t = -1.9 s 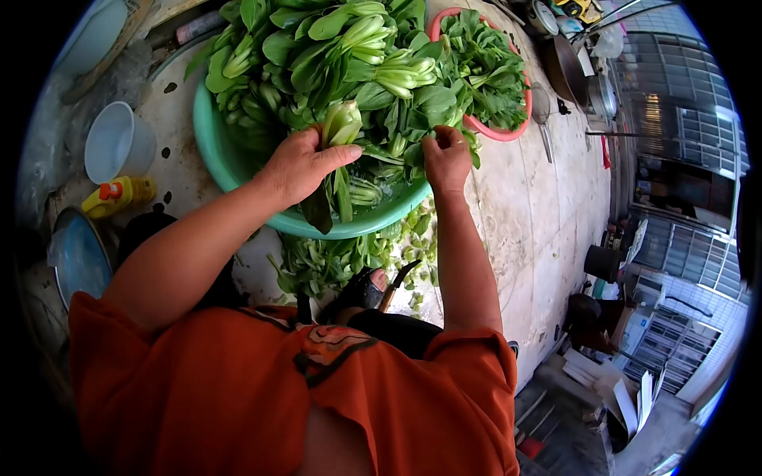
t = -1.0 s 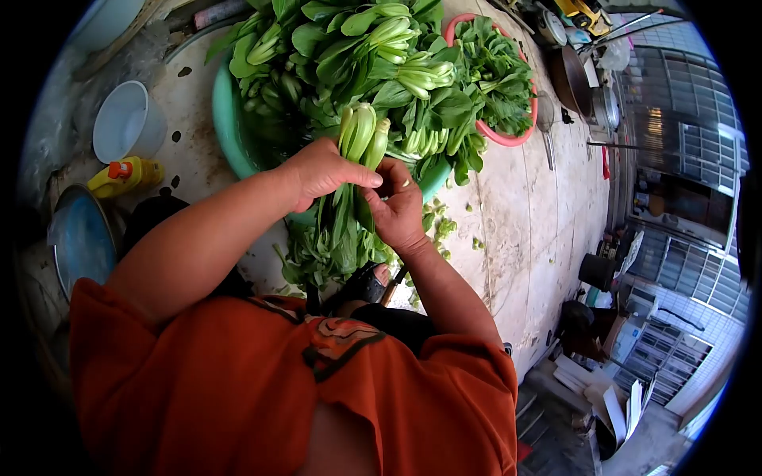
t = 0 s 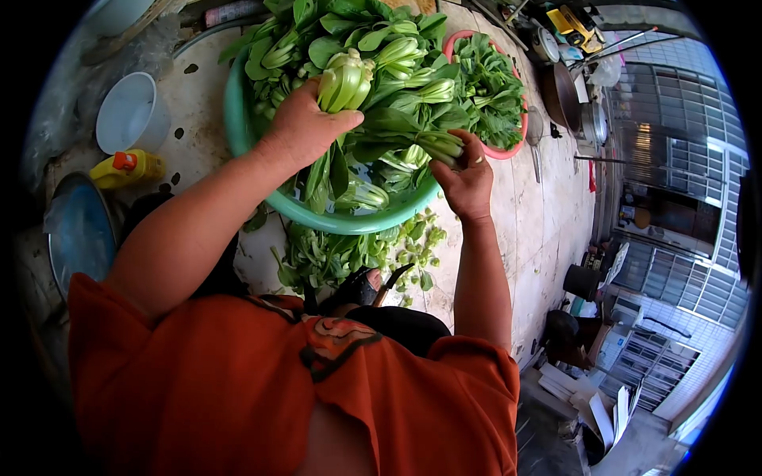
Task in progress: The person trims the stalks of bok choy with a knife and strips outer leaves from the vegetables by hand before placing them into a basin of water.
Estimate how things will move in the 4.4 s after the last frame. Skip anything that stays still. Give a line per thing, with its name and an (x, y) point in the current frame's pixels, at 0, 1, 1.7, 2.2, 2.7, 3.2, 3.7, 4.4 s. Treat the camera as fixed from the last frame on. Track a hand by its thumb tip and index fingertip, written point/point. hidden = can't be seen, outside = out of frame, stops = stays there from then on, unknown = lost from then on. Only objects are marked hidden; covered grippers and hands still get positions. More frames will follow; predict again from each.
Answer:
curved knife with wooden handle: (391, 282) (391, 282) (395, 284) (413, 276) (397, 269) (387, 266) (378, 271) (383, 269)
bunch of bok choy: (333, 119) (373, 229) (369, 256) (383, 264) (386, 266) (382, 269) stops
left hand: (358, 117)/(350, 92) (400, 237)/(405, 205) (383, 266)/(383, 244) (396, 273)/(390, 263) (399, 275)/(393, 263) (394, 280)/(388, 270) (394, 283)/(390, 271) (392, 285)/(383, 269)
right hand: (435, 162)/(449, 133) (426, 220)/(421, 214) (384, 300)/(392, 301) (397, 297)/(397, 293) (395, 293)/(402, 295) (389, 292)/(393, 292) (377, 297)/(380, 295) (379, 290)/(384, 290)

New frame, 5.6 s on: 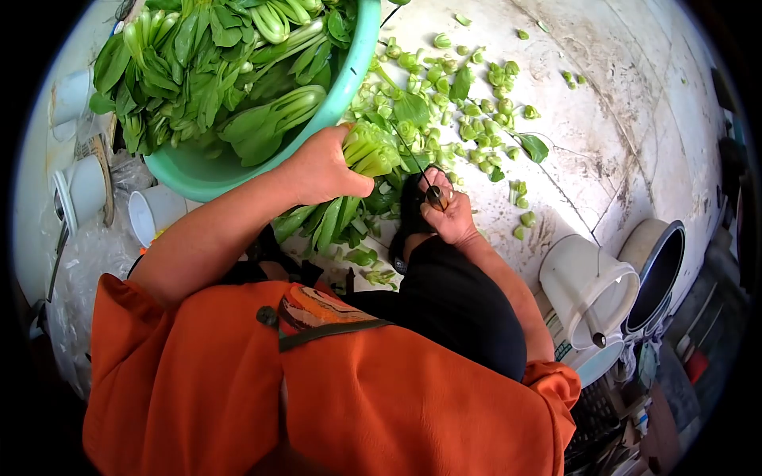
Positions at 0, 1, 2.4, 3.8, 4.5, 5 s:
curved knife with wooden handle: (418, 167) (453, 153) (429, 177) stops
bunch of bok choy: (345, 184) (357, 82) hidden hidden hidden hidden
left hand: (367, 182)/(365, 153) (371, 33)/(381, 50) (142, 183)/(148, 161) (112, 171)/(128, 145) (96, 189)/(111, 160) (106, 178)/(117, 148)
right hand: (424, 206)/(428, 203) (436, 182)/(436, 188) (226, 35)/(244, 21) (216, 16)/outside (144, 197)/(126, 166) (189, 22)/(211, 22)

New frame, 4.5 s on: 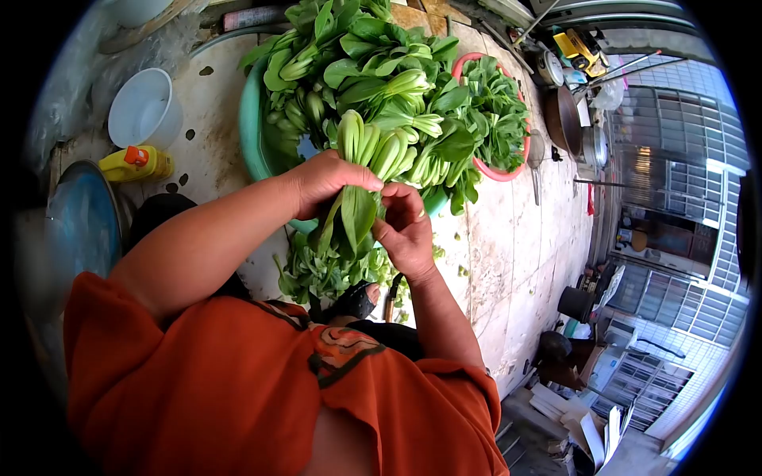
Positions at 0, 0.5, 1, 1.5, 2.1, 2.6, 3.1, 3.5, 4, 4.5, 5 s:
curved knife with wooden handle: (391, 299) (391, 299) (391, 299) (391, 299) (391, 299) (398, 288) (389, 287) (405, 281) (394, 280) (384, 294) (384, 288)
bunch of bok choy: (362, 178) (353, 156) (342, 144) (336, 127) (365, 217) (379, 254) (406, 274) (413, 280) (413, 289) (412, 300) (427, 307)
left hand: (380, 180)/(388, 173) (363, 166)/(374, 153) (353, 149)/(356, 124) (356, 131)/(344, 98) (392, 221)/(394, 183) (389, 256)/(390, 223) (408, 276)/(404, 256) (418, 280)/(411, 268) (417, 285)/(407, 285) (414, 308)/(406, 304) (423, 310)/(413, 312)
right hand: (373, 223)/(386, 191) (421, 121)/(414, 129) (409, 108)/(406, 121) (416, 160)/(423, 155) (391, 254)/(391, 221) (390, 312)/(398, 309) (389, 313)/(393, 313) (401, 308)/(400, 306) (402, 310)/(406, 308) (402, 306)/(407, 302) (389, 302)/(393, 300)

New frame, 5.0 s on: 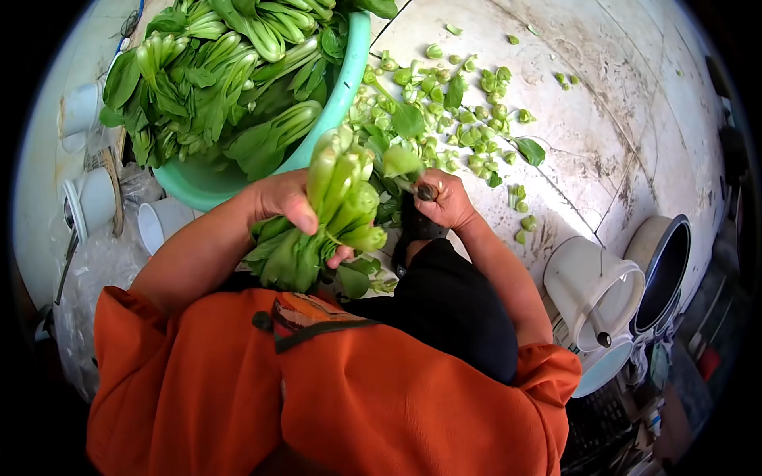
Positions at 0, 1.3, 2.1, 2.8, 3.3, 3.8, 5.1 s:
curved knife with wooden handle: (410, 184) (423, 194) (373, 173) (414, 183) (444, 172) (445, 176) (395, 191)
bunch of bok choy: (321, 220) (322, 195) (337, 196) (343, 190) (337, 158) hidden hidden
left hand: (311, 234)/(365, 226) (336, 212)/(360, 173) (364, 197)/(341, 179) (370, 186)/(352, 146) (349, 125)/(358, 127) outside unknown
right hand: (416, 204)/(424, 195) (420, 206)/(424, 202) (402, 204)/(409, 197) (422, 211)/(424, 206) (435, 196)/(438, 201) (436, 200)/(440, 199) (190, 62)/(196, 36)

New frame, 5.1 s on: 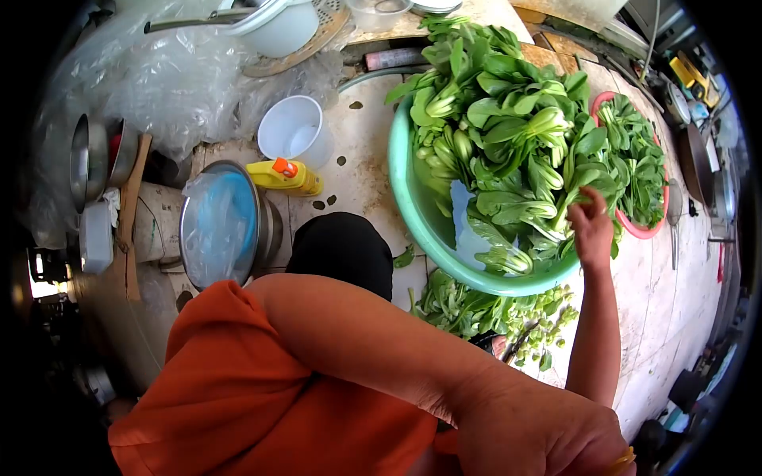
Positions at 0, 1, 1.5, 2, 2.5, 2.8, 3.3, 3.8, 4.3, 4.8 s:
bunch of bok choy: hidden (500, 164) (458, 103) (437, 92) (444, 89) (434, 78) (441, 76) (485, 184) (508, 293) (506, 303)
right hand: (573, 206)/(582, 190) (541, 124)/(545, 100) (512, 75)/(522, 79) (524, 148)/(512, 107) (510, 187)/(521, 101) (568, 148)/(576, 136) (547, 146)/(559, 125) (522, 215)/(538, 170) (540, 285)/(570, 257) (570, 338)/(574, 329)

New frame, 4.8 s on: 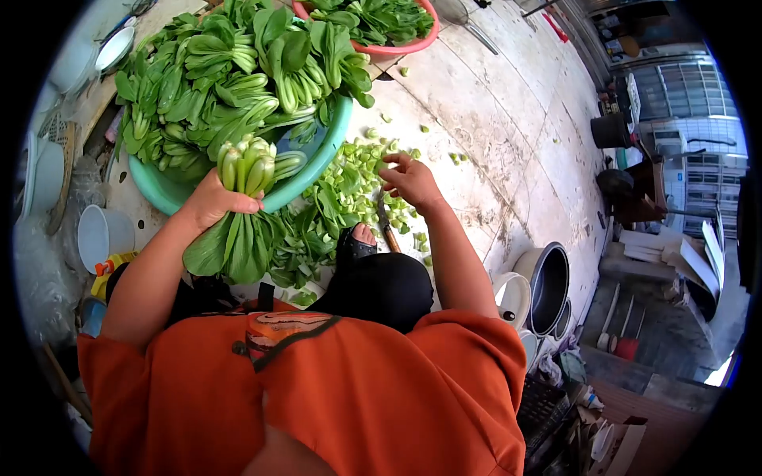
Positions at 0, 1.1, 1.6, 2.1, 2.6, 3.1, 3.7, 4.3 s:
curved knife with wooden handle: (385, 223) (392, 200) (356, 206) (352, 212) (350, 214) (362, 225) (356, 222) (352, 219)
bunch of bok choy: (238, 205) (351, 203) (343, 214) (340, 219) (339, 220) (348, 226) (339, 218) (338, 226)
left hand: (254, 207)/(263, 177) (367, 205)/(364, 192) (357, 211)/(358, 200) (354, 222)/(357, 211) (352, 223)/(354, 214) (361, 232)/(364, 216) (358, 222)/(359, 208) (352, 227)/(340, 211)
right hand: (380, 172)/(383, 162) (388, 226)/(391, 227) (381, 225)/(383, 218) (377, 228)/(378, 218) (375, 229)/(377, 220) (373, 229)/(375, 225) (374, 234)/(375, 228) (367, 236)/(369, 228)

